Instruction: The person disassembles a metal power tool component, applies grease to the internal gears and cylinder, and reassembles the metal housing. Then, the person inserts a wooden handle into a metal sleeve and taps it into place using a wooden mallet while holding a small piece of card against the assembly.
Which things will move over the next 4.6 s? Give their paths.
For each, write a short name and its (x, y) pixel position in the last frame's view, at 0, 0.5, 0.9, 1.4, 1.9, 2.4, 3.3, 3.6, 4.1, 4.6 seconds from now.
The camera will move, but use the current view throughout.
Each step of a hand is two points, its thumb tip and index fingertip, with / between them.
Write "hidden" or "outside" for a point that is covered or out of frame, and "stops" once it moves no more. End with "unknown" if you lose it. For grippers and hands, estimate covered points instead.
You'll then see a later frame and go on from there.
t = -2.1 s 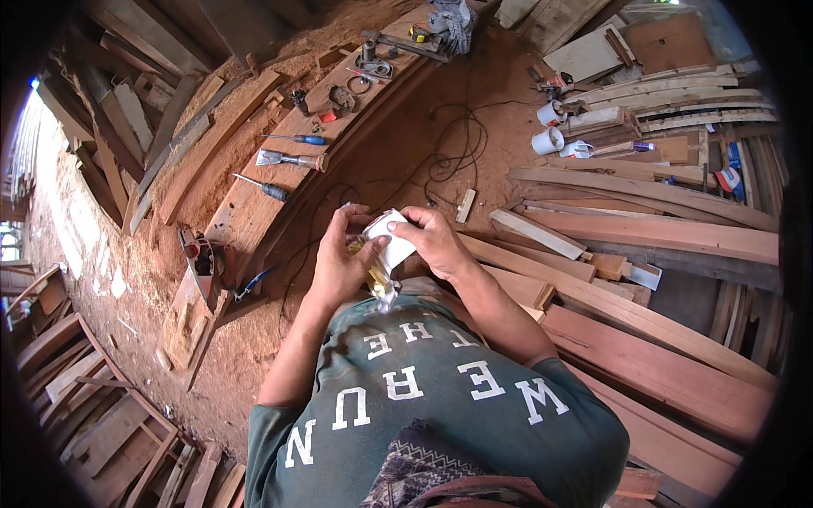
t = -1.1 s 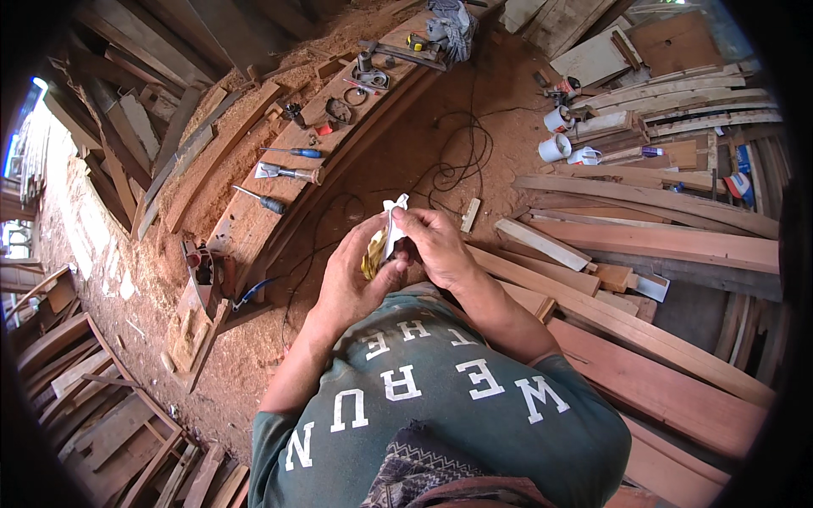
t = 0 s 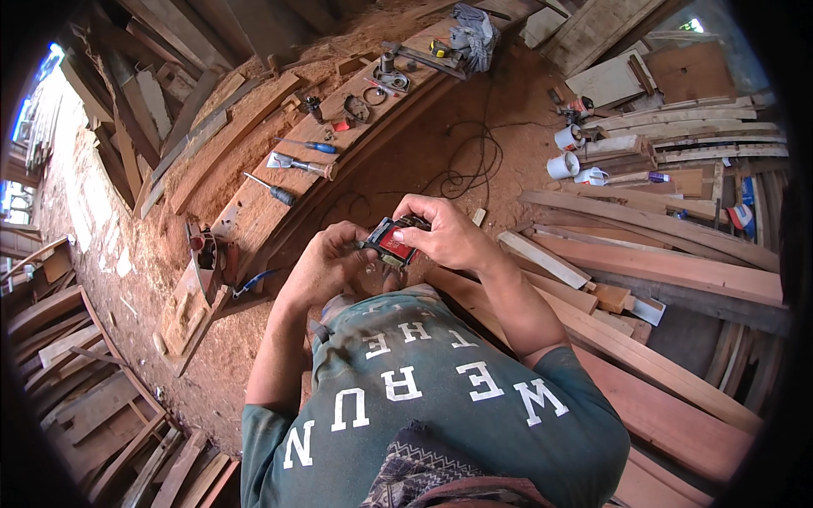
white card piece with red printed back: (393, 240) (397, 240) (400, 258) (403, 246) (410, 236) (389, 232) (348, 237) (302, 252) (304, 254) (304, 199)
yellow and black carton scrap: (393, 260) (393, 264) (392, 279) (390, 272) (371, 266) (366, 264) (366, 264) (366, 264) (366, 264) hidden
wide chisel with wooden handle: (302, 165) (302, 165) (302, 165) (302, 165) (302, 165) (302, 165) (302, 165) (302, 165) (302, 165) (313, 143)
left hand: (373, 260)/(372, 253) (375, 258)/(372, 255) (375, 263)/(377, 267) (372, 254)/(372, 257) (363, 246)/(365, 236) (378, 244)/(375, 222) (349, 252)/(339, 235) (307, 261)/(294, 251) (307, 262)/(304, 254) (306, 206)/(303, 199)
right hand: (398, 239)/(396, 229) (395, 252)/(391, 244) (390, 260)/(386, 253) (393, 262)/(393, 255) (415, 234)/(415, 222) (416, 221)/(404, 206) (371, 217)/(377, 223) (338, 191)/(336, 173) (328, 180)/(329, 163) (341, 165)/(337, 146)

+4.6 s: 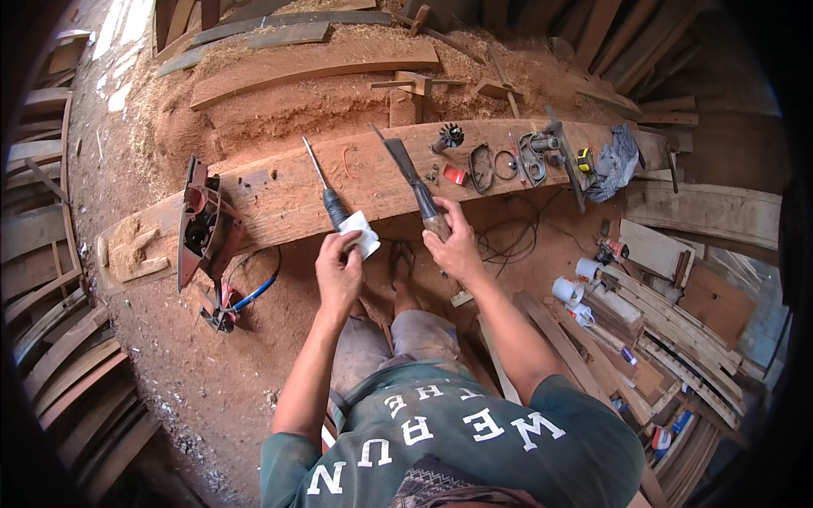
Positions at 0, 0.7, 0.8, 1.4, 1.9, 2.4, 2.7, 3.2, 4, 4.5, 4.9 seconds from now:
white card piece with red printed back: (360, 235) (417, 261) (416, 267) (408, 305) (385, 240) (386, 216) (389, 214) (386, 216) (390, 214) stops
wide chisel with wooden handle: (420, 189) (392, 288) (398, 285) (389, 296) (453, 240) (434, 204) (425, 193) (417, 196) (407, 185) (404, 178) (390, 166)
left hand: (357, 247)/(359, 235) (383, 259)/(403, 270) (382, 262)/(399, 271) (391, 281)/(406, 300) (386, 251)/(387, 243) (384, 227)/(378, 212) (389, 224)/(383, 208) (389, 221)/(380, 208) stops
right hand: (428, 232)/(438, 203) (419, 294)/(407, 274) (415, 290)/(404, 271) (396, 280)/(383, 257) (425, 218)/(420, 200) (405, 206)/(402, 196) (397, 200)/(394, 193) (391, 201)/(388, 194) (383, 196)/(384, 193) (381, 193)/(383, 193) (372, 181)/(376, 176)

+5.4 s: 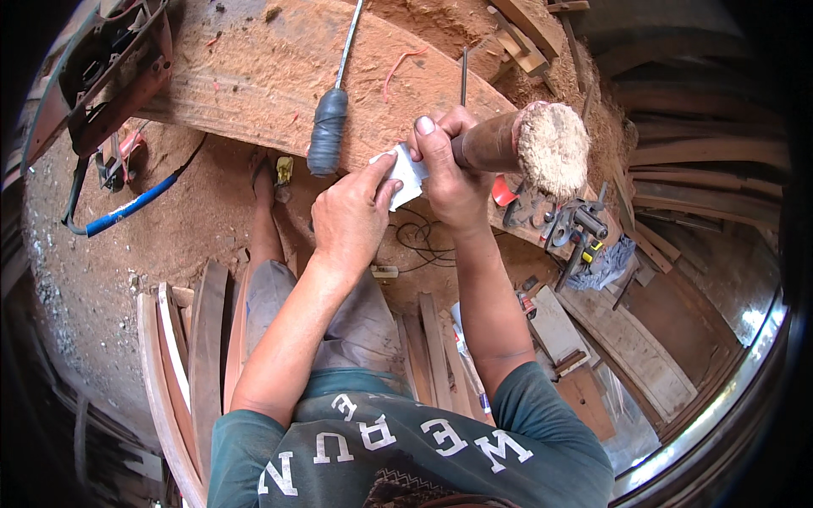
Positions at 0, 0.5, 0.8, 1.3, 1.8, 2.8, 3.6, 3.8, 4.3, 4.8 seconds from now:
white card piece with red printed back: (403, 175) (400, 176) (406, 178) (416, 176) (417, 179) (415, 180) (419, 179) (420, 184) (430, 214) (419, 333)
wide chisel with wooden handle: (480, 146) (479, 172) (489, 146) (494, 159) (492, 173) (500, 226) (504, 246) (517, 237) (466, 196) (516, 307)
left hand: (397, 183)/(390, 159) (396, 182)/(390, 159) (398, 183)/(395, 163) (404, 183)/(401, 165) (404, 188)/(408, 169) (400, 189)/(408, 171) (405, 192)/(412, 172) (409, 195)/(402, 166) (422, 209)/(419, 195) (436, 344)/(427, 277)
right hand: (414, 124)/(428, 143) (421, 136)/(431, 158) (426, 121)/(438, 147) (429, 134)/(444, 155) (425, 144)/(436, 166) (442, 186)/(454, 202) (459, 208)/(469, 225) (476, 206)/(482, 222) (448, 208)/(452, 191) (458, 350)/(455, 338)

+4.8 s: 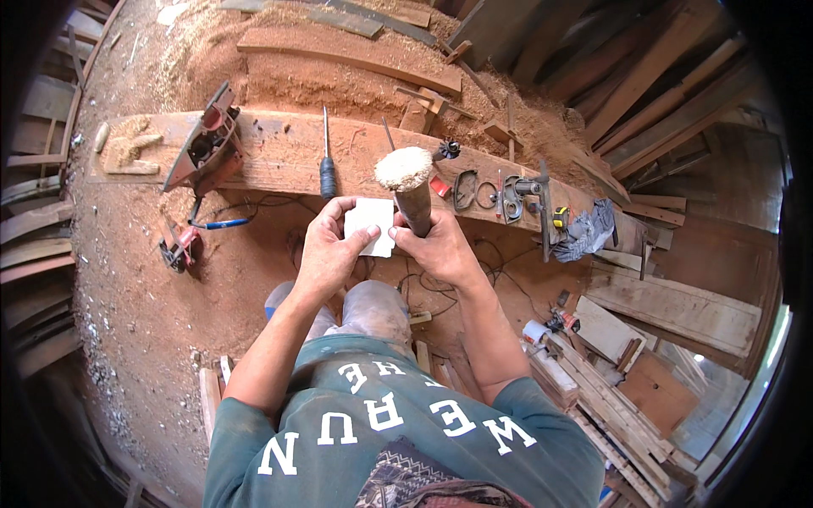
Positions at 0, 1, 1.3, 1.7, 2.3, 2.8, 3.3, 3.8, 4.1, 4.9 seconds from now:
white card piece with red printed back: (371, 227) (346, 216) (373, 210) (378, 199) stops
wide chisel with wooden handle: (413, 203) (421, 178) (440, 187) (423, 169) (418, 173) (418, 176) (417, 186) (420, 183) (418, 183) (424, 194)
left hand: (378, 228)/(368, 203) (336, 208)/(337, 200) (362, 202)/(357, 197) (367, 196)/(363, 189) (370, 195)/(368, 186) (373, 197)/(371, 187) stops
right hand: (392, 231)/(393, 232) (387, 192)/(387, 201) (408, 179)/(412, 195) (393, 163)/(398, 177) (386, 167)/(388, 179) (383, 171)/(392, 184) (382, 175)/(387, 188) (385, 174)/(391, 186) (384, 175)/(389, 186) (390, 185)/(397, 196)

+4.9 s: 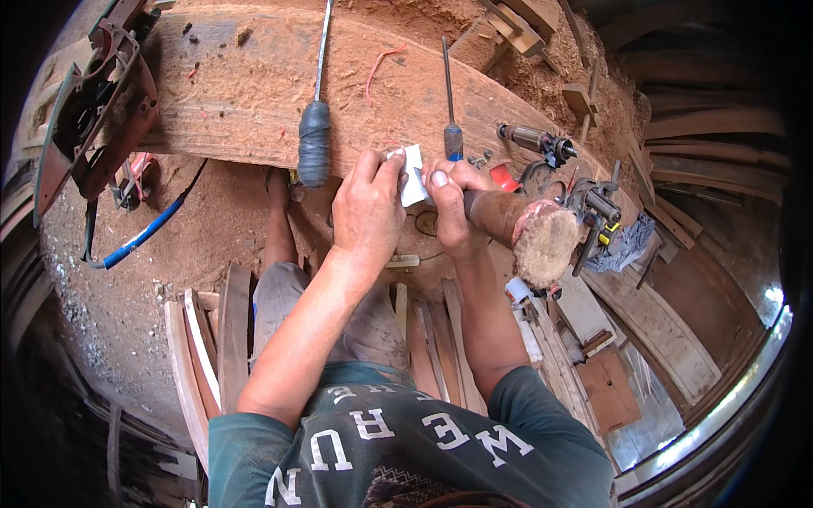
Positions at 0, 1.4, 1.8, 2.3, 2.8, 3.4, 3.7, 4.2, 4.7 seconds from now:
white card piece with red printed back: (410, 175) (411, 221) (421, 293) (402, 385) (375, 425) (350, 425) (352, 356) (377, 156) (402, 134)
wide chisel with wooden handle: (492, 213) (479, 205) (480, 241) (537, 337) (524, 446) (562, 402) (557, 379) (525, 260) (509, 208)
left hand: (399, 177)/(400, 159) (394, 219)/(395, 215) (424, 265)/(416, 258) (424, 369)/(419, 359) (374, 377)/(374, 362) (390, 464)/(325, 337) (375, 375)/(349, 286) (377, 182)/(363, 155) (385, 154)/(372, 106)
right hand: (433, 174)/(442, 199) (440, 213)/(443, 193) (440, 269)/(434, 257) (451, 372)/(456, 353) (433, 464)/(447, 458) (460, 429)/(460, 411) (474, 401)/(475, 386) (481, 238)/(489, 257) (470, 182)/(464, 197)

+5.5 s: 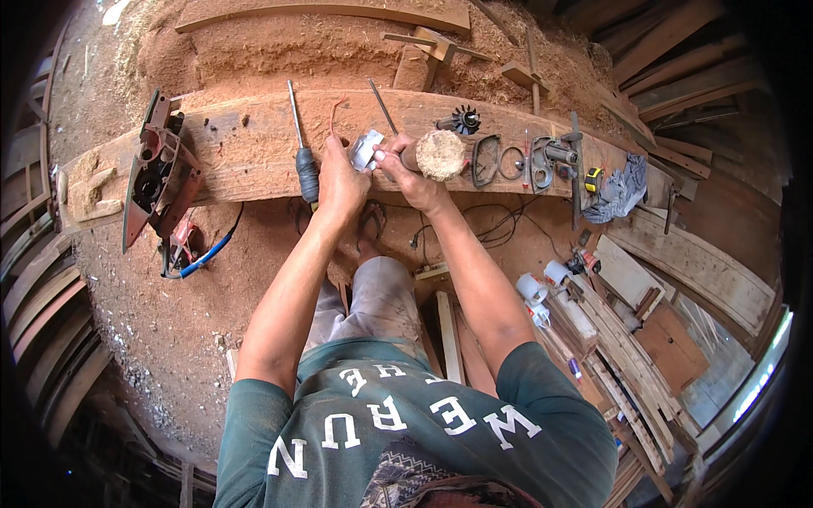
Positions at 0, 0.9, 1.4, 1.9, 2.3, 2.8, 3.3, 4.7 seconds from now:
white card piece with red printed back: (367, 149) (361, 147) (358, 151) (366, 149) (353, 149) (327, 182) (355, 199) (372, 168)
wide chisel with wooden handle: (414, 155) (404, 158) (399, 158) (406, 154) (433, 160) (389, 170) (392, 167) (423, 142)
left hand: (364, 167)/(343, 144) (355, 165)/(334, 134) (349, 169)/(341, 131) (353, 165)/(344, 141) (354, 168)/(343, 161) (349, 188)/(340, 176) (333, 174)/(328, 154) (346, 152)/(350, 149)
right hand: (377, 155)/(384, 163) (367, 164)/(373, 167) (362, 164)/(365, 165) (369, 160)/(370, 163) (391, 152)/(399, 164) (357, 181)/(359, 178) (371, 180)/(375, 180) (385, 141)/(393, 146)

